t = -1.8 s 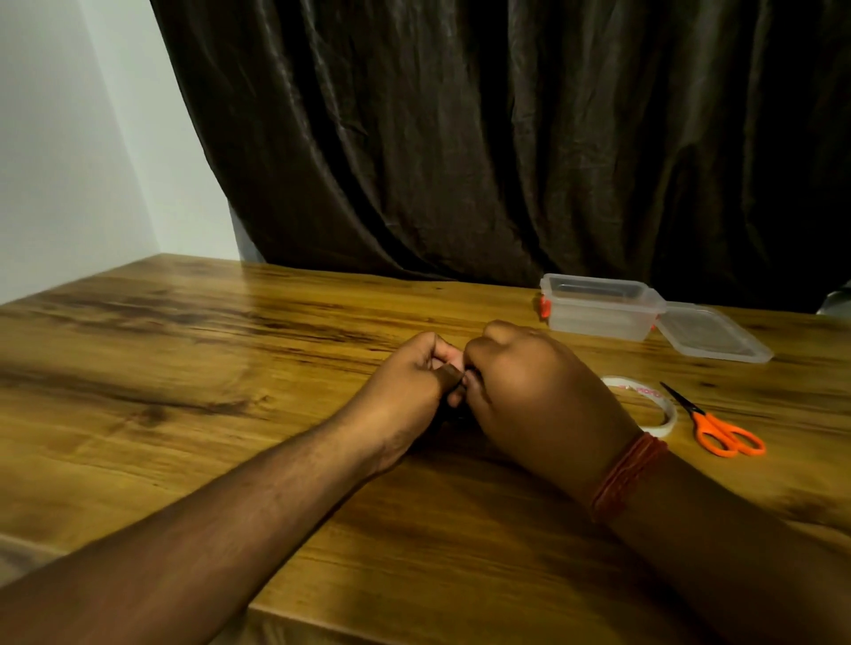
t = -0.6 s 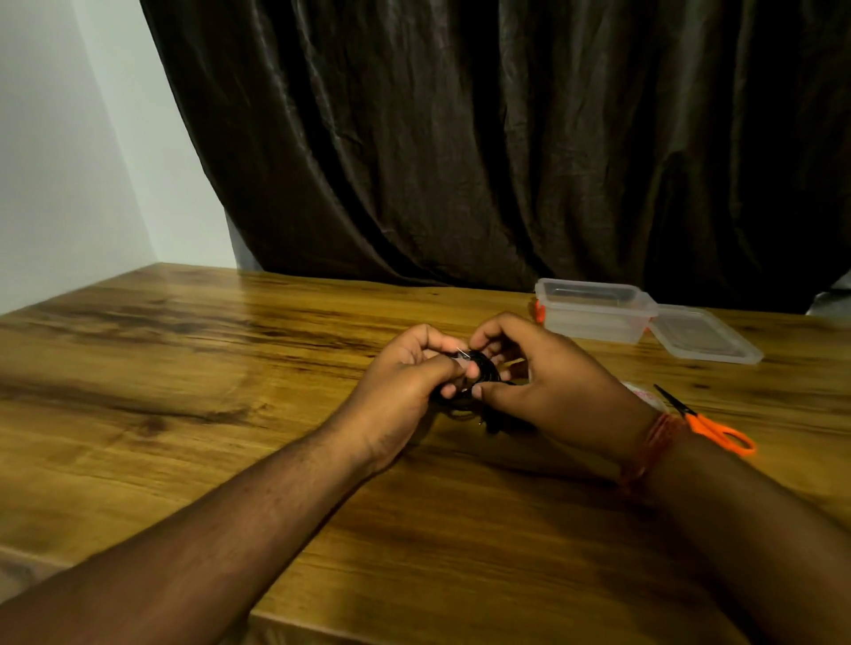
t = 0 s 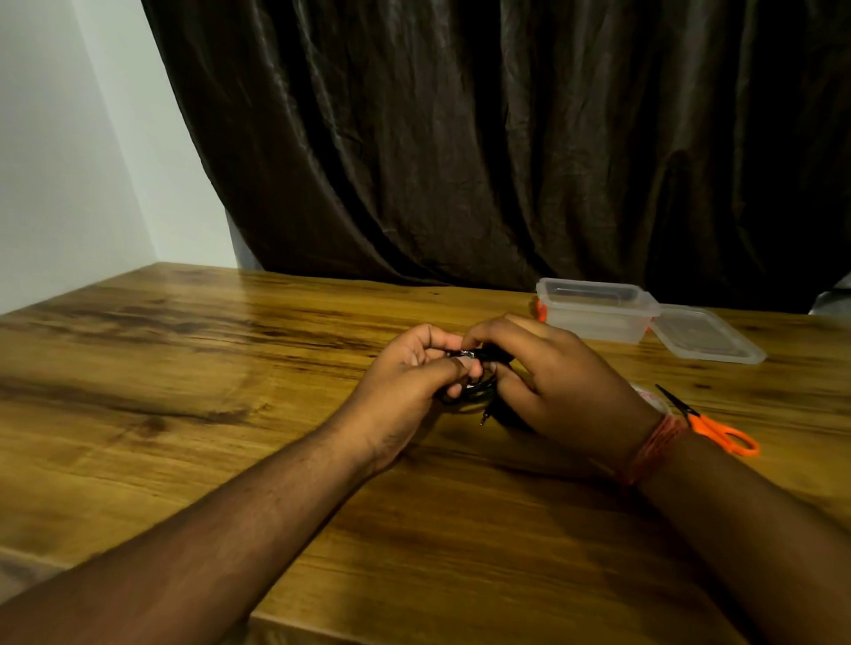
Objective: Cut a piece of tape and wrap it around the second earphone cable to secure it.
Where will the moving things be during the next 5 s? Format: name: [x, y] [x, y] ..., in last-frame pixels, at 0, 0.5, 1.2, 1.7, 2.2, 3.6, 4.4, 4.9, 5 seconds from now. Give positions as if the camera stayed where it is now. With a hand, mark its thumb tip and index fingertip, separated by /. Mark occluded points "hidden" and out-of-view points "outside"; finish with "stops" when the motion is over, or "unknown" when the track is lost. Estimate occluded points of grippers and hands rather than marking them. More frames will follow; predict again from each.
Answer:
coiled black earphones: [468, 379] [471, 375] [479, 375] [472, 380] [471, 384] [500, 412] [501, 419] [505, 409] [504, 412]
left hand: [476, 365]/[470, 345] [477, 364]/[476, 340] [484, 369]/[473, 355] [471, 366]/[466, 352] [466, 368]/[462, 353] [486, 390]/[492, 383] [490, 390]/[496, 385] [485, 385]/[492, 378] [486, 384]/[494, 379]
right hand: [495, 369]/[462, 342] [492, 369]/[465, 345] [495, 362]/[477, 349] [490, 368]/[470, 348] [489, 375]/[469, 358] [498, 360]/[488, 383] [500, 378]/[508, 390] [496, 358]/[506, 366] [497, 363]/[502, 362]

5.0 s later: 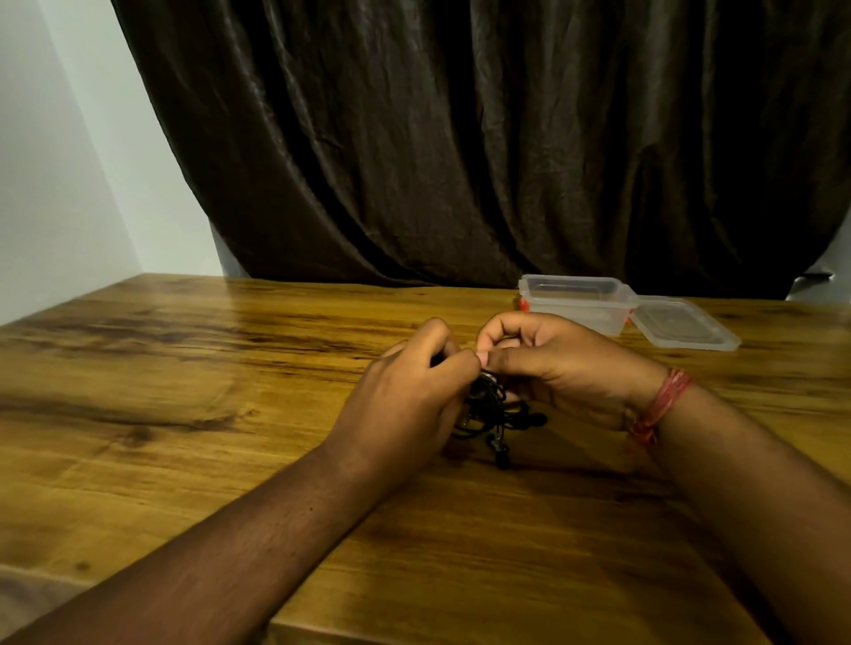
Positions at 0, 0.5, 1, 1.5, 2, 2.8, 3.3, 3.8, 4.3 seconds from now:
coiled black earphones: [481, 406] [477, 405] [481, 409] [472, 394] [464, 397] [450, 403] [454, 396] [451, 394] [462, 393]
left hand: [463, 379]/[470, 375] [461, 382]/[471, 373] [473, 387]/[472, 372] [463, 367]/[459, 359] [449, 364]/[452, 366] [434, 372]/[443, 362] [439, 365]/[447, 357] [440, 354]/[446, 350] [453, 358]/[455, 353]
right hand: [473, 359]/[478, 357] [475, 366]/[469, 367] [476, 361]/[470, 369] [468, 350]/[465, 356] [465, 355]/[458, 357] [452, 371]/[448, 369] [455, 367]/[459, 365] [458, 367]/[451, 361] [459, 372]/[458, 349]

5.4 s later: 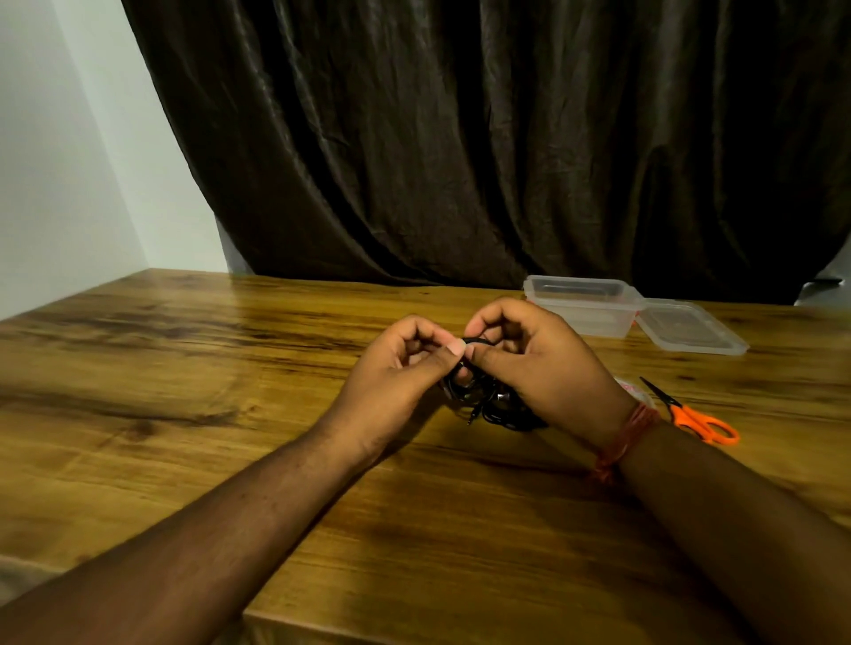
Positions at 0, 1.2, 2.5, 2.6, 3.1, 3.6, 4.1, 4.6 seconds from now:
coiled black earphones: [473, 375] [475, 367] [462, 382] [457, 369] [455, 369] [462, 366] [462, 366] [453, 360]
left hand: [456, 349]/[459, 344] [446, 345]/[450, 343] [451, 353]/[444, 347] [444, 345]/[438, 340] [444, 346]/[439, 341] [440, 341]/[447, 332] [442, 348]/[468, 344] [421, 325]/[460, 342]
right hand: [467, 351]/[465, 335] [475, 346]/[473, 332] [463, 356]/[462, 340] [467, 349]/[464, 331] [466, 354]/[458, 332] [472, 351]/[466, 336] [471, 351]/[466, 335] [502, 317]/[495, 299]

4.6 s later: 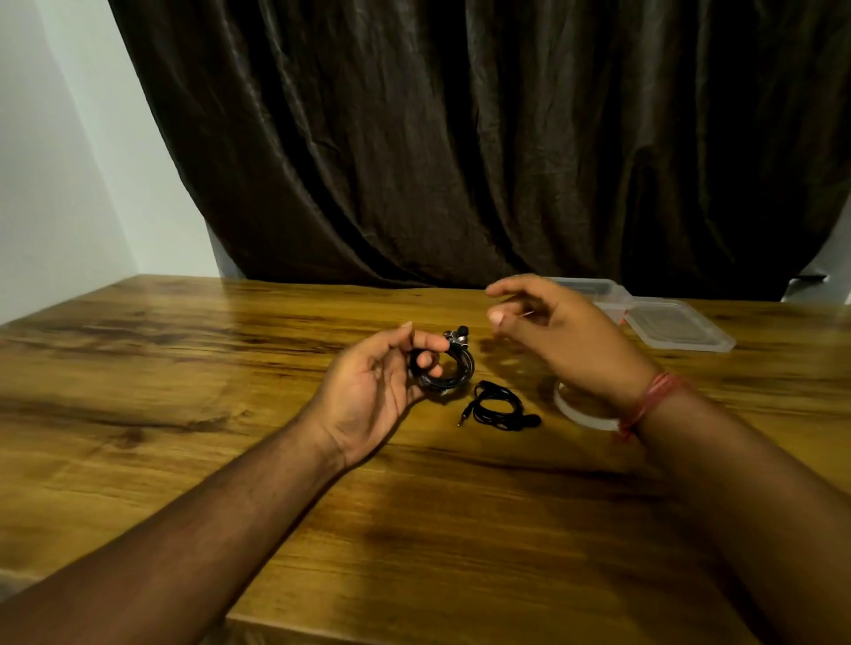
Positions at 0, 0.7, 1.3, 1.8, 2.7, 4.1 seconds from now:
coiled black earphones: [443, 362] [425, 342] [440, 342] [433, 334] [416, 336] [403, 336]
roll of clear tape: [594, 403] [539, 383] [475, 376] [471, 360] [469, 351] [468, 345]
left hand: [410, 327]/[449, 344] [442, 360]/[447, 350] [462, 367]/[461, 373] [447, 356]/[454, 360] [437, 345]/[439, 355] [410, 328]/[415, 336]
right hand: [491, 318]/[483, 300] [546, 394]/[536, 387] [481, 372]/[465, 369] [501, 348]/[482, 346] [493, 339]/[488, 345] [494, 340]/[499, 352]

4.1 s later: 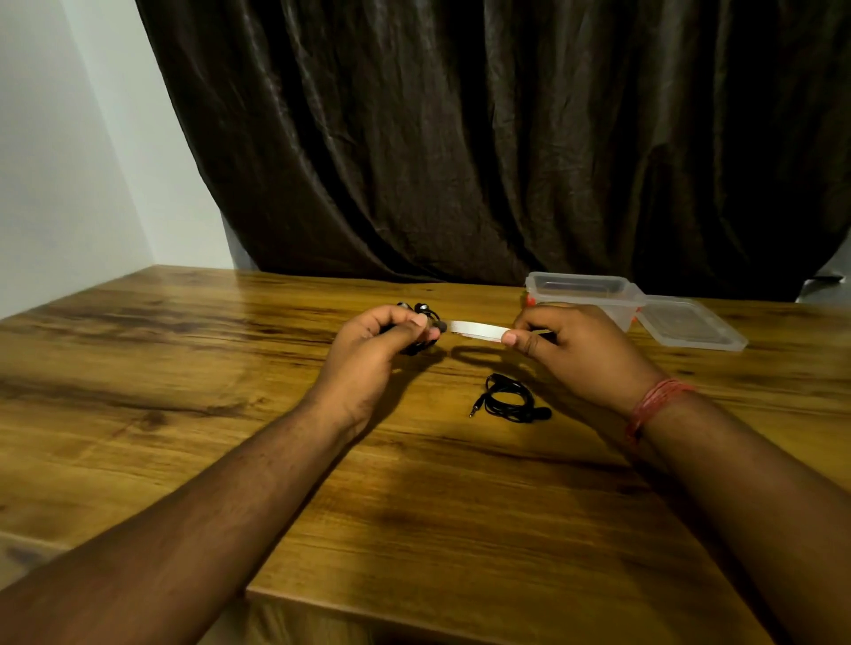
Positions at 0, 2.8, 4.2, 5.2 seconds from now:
orange-handled scissors: hidden [617, 387] [462, 379] [457, 375]
left hand: [425, 319]/[429, 327] [409, 320]/[411, 329] [410, 320]/[411, 328] [406, 318]/[406, 324]
right hand: [506, 333]/[511, 345] [634, 394]/[642, 374] [462, 376]/[445, 424] [458, 380]/[441, 421]

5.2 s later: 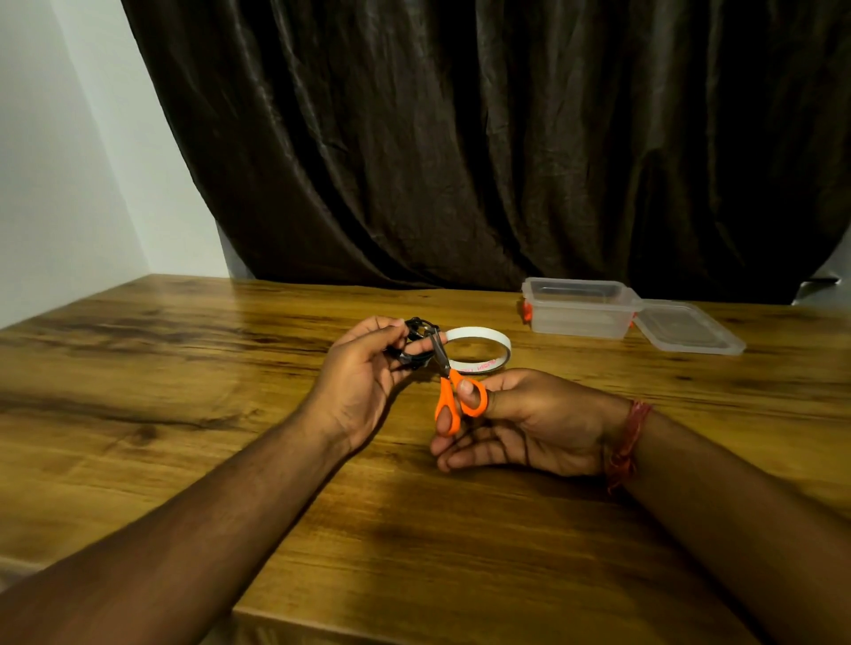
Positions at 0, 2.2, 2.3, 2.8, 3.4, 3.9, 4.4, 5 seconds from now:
coiled black earphones: [414, 342] [415, 346] [416, 347] [418, 347] [415, 349] [448, 376] [450, 381] [457, 395]
roll of clear tape: [475, 350] [465, 393] [465, 393] [460, 385] [593, 395] hidden hidden [565, 412]
orange-handled scissors: [452, 386] [665, 413] stops
piece of clear tape: hidden hidden hidden hidden hidden [445, 346] [458, 353] [467, 342]
left hand: [401, 327]/[401, 333] [401, 330]/[407, 339] [401, 331]/[407, 340] [405, 328]/[410, 337] [401, 328]/[411, 334] [445, 354]/[443, 364] [456, 361]/[456, 371] [441, 347]/[461, 374]
right hand: [453, 390]/[437, 432] [580, 354]/[597, 345] [519, 365]/[524, 350] [463, 399]/[458, 394] [586, 417]/[585, 406] [474, 347]/[467, 333] [463, 374]/[468, 368] [493, 332]/[491, 340]

